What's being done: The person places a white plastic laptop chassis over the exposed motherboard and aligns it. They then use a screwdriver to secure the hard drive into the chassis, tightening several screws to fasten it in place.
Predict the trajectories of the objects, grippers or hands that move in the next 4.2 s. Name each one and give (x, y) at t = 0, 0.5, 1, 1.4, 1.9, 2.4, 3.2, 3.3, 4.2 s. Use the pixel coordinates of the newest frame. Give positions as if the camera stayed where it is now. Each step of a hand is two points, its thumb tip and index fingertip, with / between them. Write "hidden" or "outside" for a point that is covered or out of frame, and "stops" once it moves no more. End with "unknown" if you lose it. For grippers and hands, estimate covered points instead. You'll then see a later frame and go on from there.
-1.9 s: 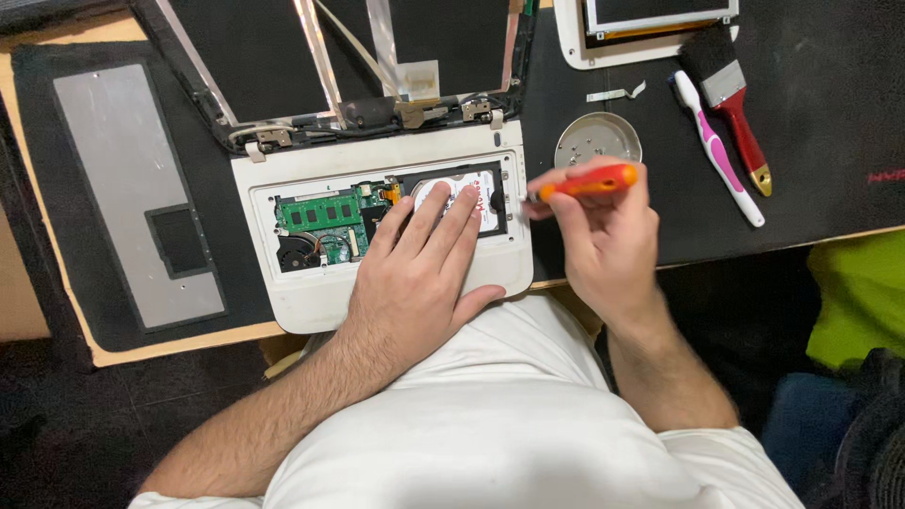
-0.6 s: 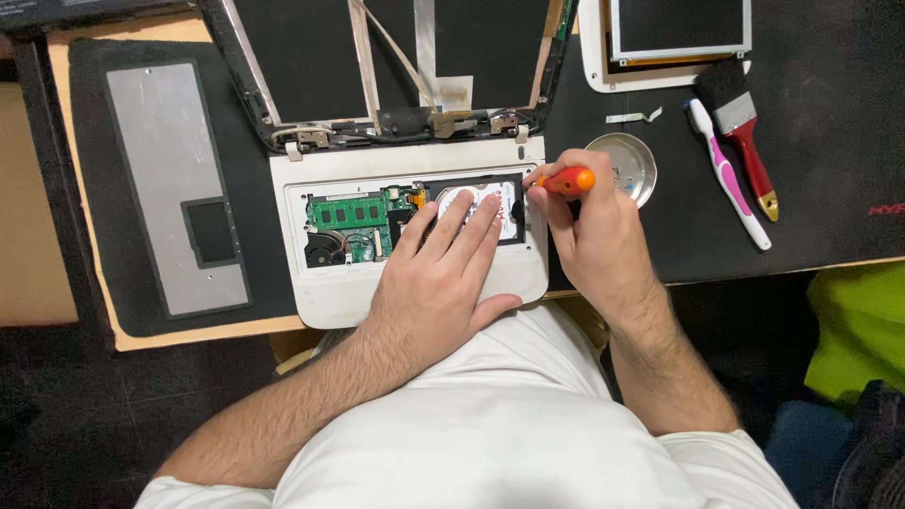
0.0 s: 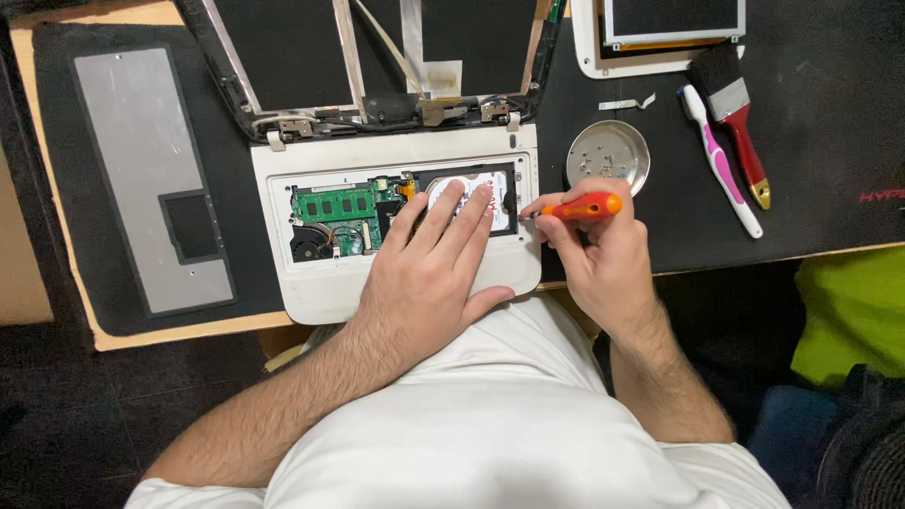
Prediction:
red and orange screwdriver: (577, 208) (567, 213) (566, 214) (569, 217) (562, 224) (508, 186) (510, 177) (509, 175) (538, 202)
left hand: (514, 292)/(489, 206) (513, 292)/(487, 208) (514, 301)/(482, 218) (510, 296)/(476, 222) (492, 292)/(464, 220) (473, 291)/(433, 235) (483, 298)/(442, 237) (490, 305)/(457, 239) (482, 300)/(443, 212)
right hand: (547, 215)/(571, 201) (535, 221)/(563, 203) (536, 220)/(561, 205) (538, 222)/(564, 207) (530, 228)/(556, 211) (476, 204)/(488, 190) (491, 198)/(497, 181) (490, 198)/(497, 179) (509, 211)/(527, 195)

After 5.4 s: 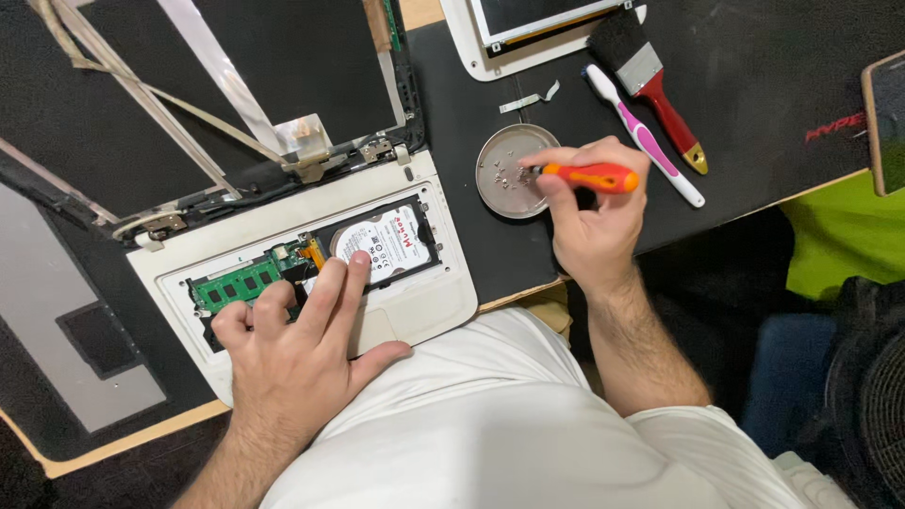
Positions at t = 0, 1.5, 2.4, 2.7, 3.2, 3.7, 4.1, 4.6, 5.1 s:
red and orange screwdriver: (583, 175) (592, 165) (556, 174) (351, 177) (328, 187) (327, 190) (336, 189) stops
tiny silver screw: hidden hidden (454, 198) (298, 242) (275, 247) (274, 244) hidden hidden hidden
left hand: (414, 349)/(357, 255) (411, 344)/(357, 254) (406, 336)/(345, 267) (405, 332)/(338, 270) (403, 330)/(337, 274) (402, 329)/(337, 274) (306, 272)/(269, 276) (303, 241)/(287, 247) (306, 239)/(288, 248)
right hand: (545, 170)/(582, 164) (554, 160)/(587, 156) (518, 180)/(549, 159) (324, 211)/(345, 153) (309, 208)/(335, 166) (308, 208)/(336, 170) (319, 208)/(350, 164) (322, 212)/(352, 166) (319, 216)/(350, 172)

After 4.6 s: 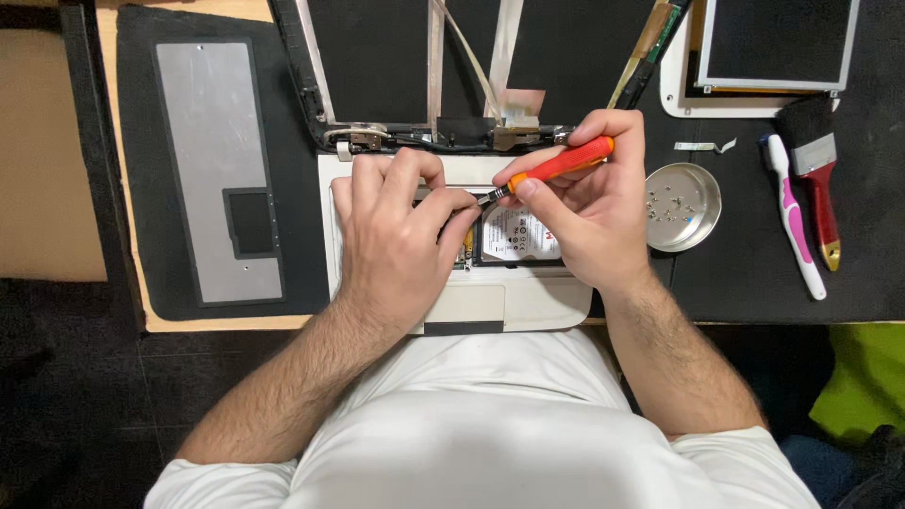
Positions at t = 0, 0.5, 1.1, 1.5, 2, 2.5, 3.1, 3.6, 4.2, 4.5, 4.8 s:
red and orange screwdriver: (552, 167) (551, 170) (557, 169) (535, 184) (530, 194) (534, 192) (510, 188) (478, 200) (459, 214) (464, 209) (475, 203)
left hand: (477, 202)/(466, 202) (478, 202)/(465, 203) (479, 222)/(451, 207) (502, 313)/(487, 252) (511, 318)/(482, 252) (516, 320)/(481, 252) (511, 317)/(480, 256) (505, 317)/(478, 262) (505, 315)/(483, 253) stops
right hand: (522, 181)/(575, 151) (518, 184)/(574, 155) (522, 182)/(568, 149) (505, 191)/(544, 169) (495, 200)/(536, 183) (502, 198)/(543, 181) (483, 202)/(514, 158) (517, 181)/(516, 205) (458, 205)/(506, 214) (510, 191)/(508, 213) (500, 208)/(511, 198)

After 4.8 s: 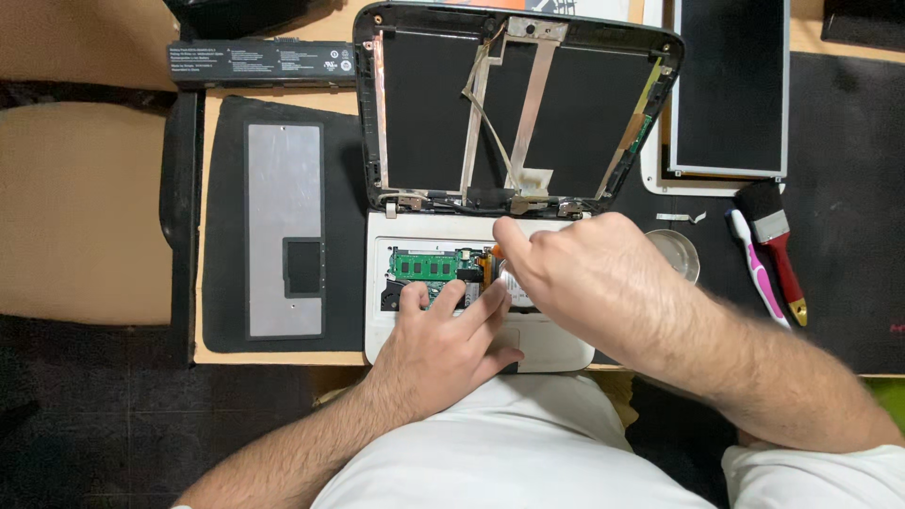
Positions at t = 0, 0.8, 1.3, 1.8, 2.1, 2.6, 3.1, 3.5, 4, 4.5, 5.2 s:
red and orange screwdriver: (499, 252) (495, 250) (492, 251) (496, 255) (499, 253) (498, 249) (606, 297) (611, 332) (679, 356) (766, 275) (776, 270)
left hand: (520, 354)/(503, 297) (520, 355)/(501, 297) (517, 357)/(501, 299) (519, 358)/(498, 303) (519, 356)/(500, 305) (520, 354)/(500, 301) (505, 345)/(489, 322) (517, 347)/(502, 305) (593, 365)/(591, 312) (580, 373)/(584, 298) (589, 349)/(582, 286)
right hand: (519, 257)/(529, 248) (534, 246)/(520, 248) (523, 252)/(520, 255) (507, 242)/(533, 258) (512, 245)/(526, 251) (502, 238)/(529, 245) (574, 294)/(587, 290) (618, 330)/(608, 327) (698, 354)/(668, 349) (762, 262)/(761, 262) (777, 253)/(783, 259)

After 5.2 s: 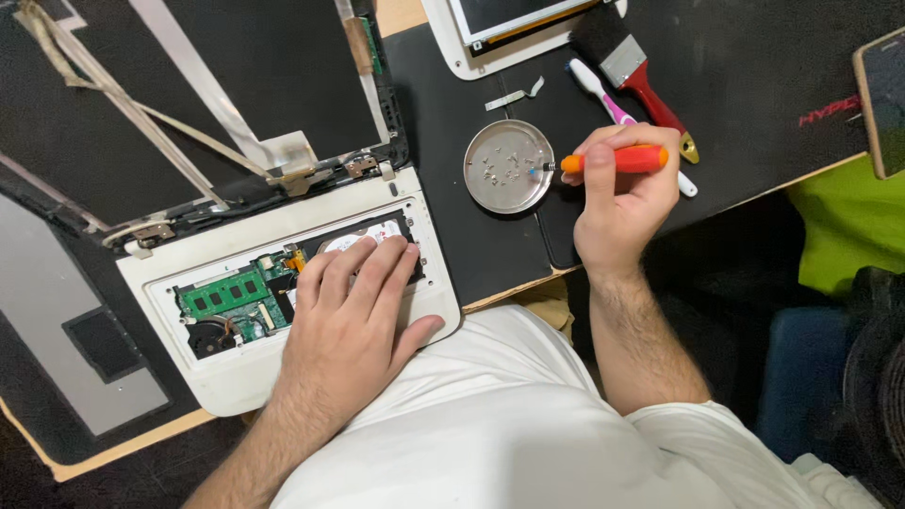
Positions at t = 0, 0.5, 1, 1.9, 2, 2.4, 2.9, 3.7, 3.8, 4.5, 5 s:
red and orange screwdriver: (608, 161) (590, 165) (584, 169) (597, 163) (601, 159) (594, 159) (565, 204) (498, 244) (499, 243) (498, 249) (486, 260)
tiny silver screw: hidden hidden hidden hidden hidden hidden (484, 233) (432, 274) (431, 273) (423, 274) (414, 266)
left hand: (441, 317)/(409, 251) (440, 318)/(411, 252) (438, 316)/(411, 253) (439, 316)/(411, 253) (439, 315)/(411, 253) (438, 314)/(410, 253) (440, 316)/(411, 255) (413, 274)/(408, 276) (411, 273)/(407, 278) (412, 269)/(408, 278) (422, 293)/(414, 278)
right hand: (601, 140)/(615, 143) (572, 148)/(593, 153) (564, 151)/(584, 155) (577, 144)/(595, 149) (583, 139)/(600, 146) (578, 137)/(593, 145) (578, 189)/(574, 189) (483, 245)/(506, 226) (482, 246)/(506, 228) (478, 253)/(504, 232) (462, 257)/(491, 246)

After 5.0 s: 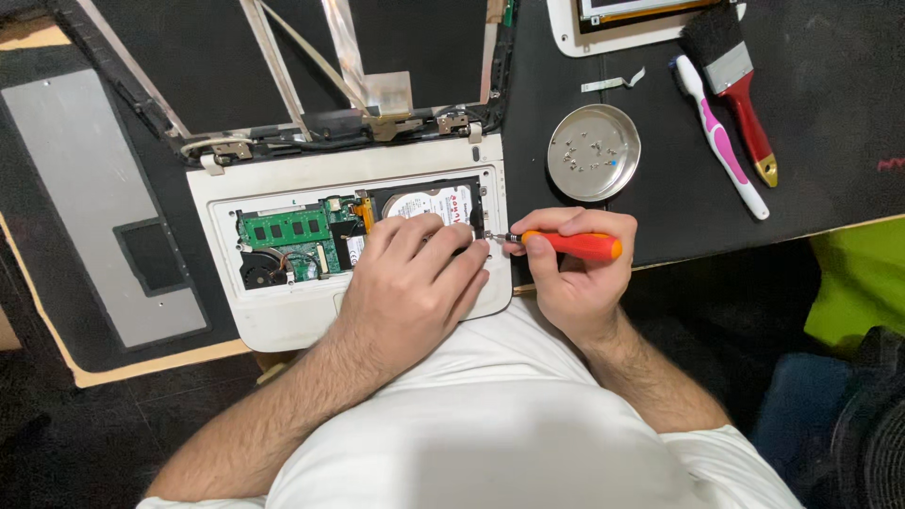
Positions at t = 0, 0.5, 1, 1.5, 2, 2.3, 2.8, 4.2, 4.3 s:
red and orange screwdriver: (563, 243) (558, 242) (563, 246) (563, 253) (564, 246) (563, 247) (561, 249) (533, 218) (533, 215)
right hand: (537, 236)/(572, 229) (529, 235)/(565, 227) (531, 237)/(570, 230) (529, 246)/(578, 241) (528, 242)/(588, 234) (528, 243)/(585, 235) (525, 245)/(584, 240) (516, 230)/(550, 160) (517, 229)/(556, 159)

